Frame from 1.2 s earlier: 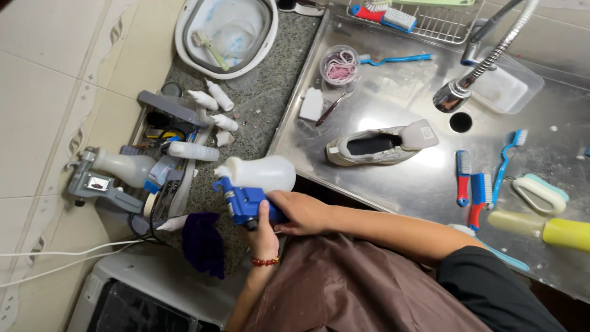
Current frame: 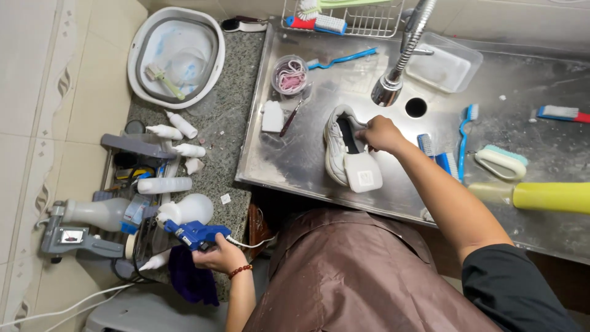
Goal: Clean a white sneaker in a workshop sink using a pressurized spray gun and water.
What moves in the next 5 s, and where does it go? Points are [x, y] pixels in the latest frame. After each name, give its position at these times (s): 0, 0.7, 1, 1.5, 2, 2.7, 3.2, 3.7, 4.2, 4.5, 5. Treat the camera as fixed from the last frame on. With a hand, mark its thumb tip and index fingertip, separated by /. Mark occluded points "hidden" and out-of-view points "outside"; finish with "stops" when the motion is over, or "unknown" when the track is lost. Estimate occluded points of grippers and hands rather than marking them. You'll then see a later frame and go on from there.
white sneaker: [348, 148] [356, 156] [356, 154] [355, 161] [366, 156] [358, 157] [355, 156] [363, 161] [350, 159] [353, 161] [358, 165]
left hand: [218, 231]/[196, 245] [198, 227]/[193, 242] [225, 224]/[233, 228] [338, 146]/[333, 133] [357, 148]/[352, 132] [363, 161]/[355, 141] [348, 157]/[342, 138] [354, 160]/[343, 138] [339, 143]/[338, 125] [343, 142]/[342, 127] [348, 143]/[345, 132]
right hand: [356, 136]/[368, 143] [367, 144]/[375, 153] [367, 145]/[376, 157] [365, 154]/[376, 158] [380, 161]/[374, 157] [376, 162]/[364, 158] [373, 160]/[364, 159] [364, 166]/[381, 151] [451, 59]/[441, 63] [417, 52]/[430, 40] [364, 133]/[368, 129]

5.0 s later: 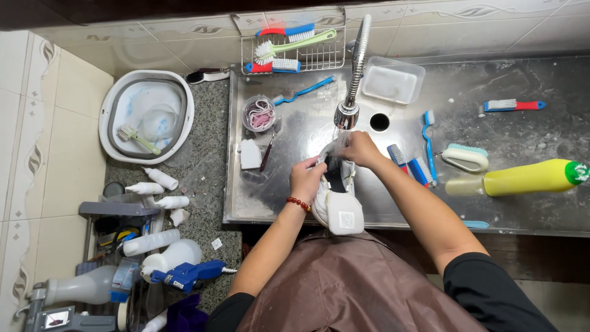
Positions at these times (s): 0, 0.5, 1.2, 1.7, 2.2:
white sneaker: [336, 184] [329, 169] [336, 170] [341, 167] [342, 173]
left hand: [324, 165]/[319, 154] [333, 163]/[324, 147] [317, 149]/[334, 149] [331, 146]/[330, 140] [335, 168]/[331, 155]
right hand: [337, 152]/[340, 148] [328, 146]/[327, 148] [343, 147]/[342, 139] [348, 136]/[338, 137] [333, 150]/[327, 149]

